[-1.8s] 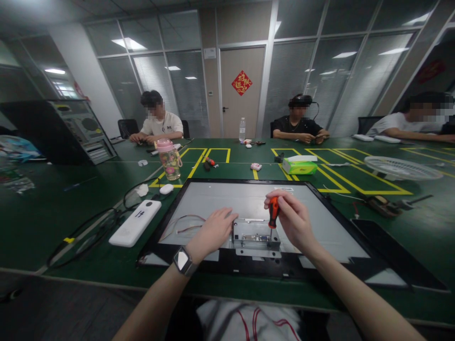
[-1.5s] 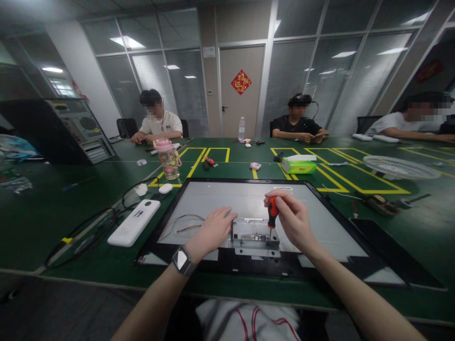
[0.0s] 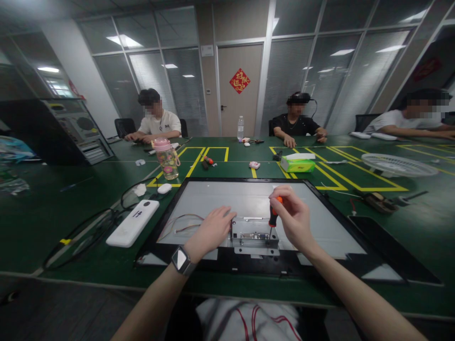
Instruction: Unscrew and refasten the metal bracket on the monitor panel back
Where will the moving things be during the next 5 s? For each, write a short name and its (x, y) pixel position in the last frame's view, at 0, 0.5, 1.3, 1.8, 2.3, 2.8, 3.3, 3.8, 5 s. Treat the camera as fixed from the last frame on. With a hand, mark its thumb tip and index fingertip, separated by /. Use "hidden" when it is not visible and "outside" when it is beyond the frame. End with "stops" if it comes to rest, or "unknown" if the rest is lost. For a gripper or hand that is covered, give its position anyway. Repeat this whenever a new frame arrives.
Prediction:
right hand: (272, 199)/(270, 200) (276, 196)/(271, 198) (278, 198)/(268, 198) (283, 201)/(272, 199) (277, 202)/(272, 200) (277, 204)/(272, 204) (279, 200)/(275, 198) (271, 204)/(269, 196) (276, 197)/(268, 197)

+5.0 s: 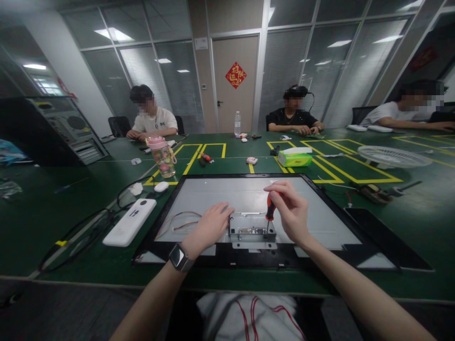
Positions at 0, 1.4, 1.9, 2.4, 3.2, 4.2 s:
right hand: (272, 192)/(264, 192) (272, 193)/(264, 190) (270, 197)/(263, 194) (270, 198)/(264, 195) (279, 200)/(266, 196) (271, 197)/(260, 195)

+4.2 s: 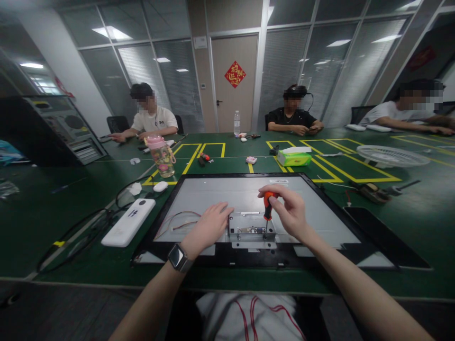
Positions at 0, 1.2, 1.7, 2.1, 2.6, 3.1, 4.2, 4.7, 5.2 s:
right hand: (271, 197)/(260, 195) (265, 200)/(258, 192) (264, 199)/(257, 192) (268, 197)/(256, 191) (271, 196)/(261, 199) (272, 195)/(265, 198) (271, 198)/(266, 200) (272, 198)/(267, 198) (271, 202)/(266, 202)

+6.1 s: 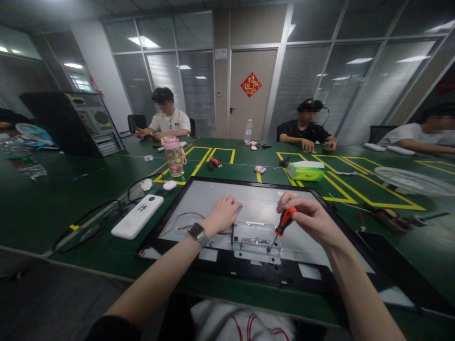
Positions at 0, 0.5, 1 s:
right hand: (292, 214)/(285, 209) (288, 209)/(280, 205) (290, 206)/(277, 201)

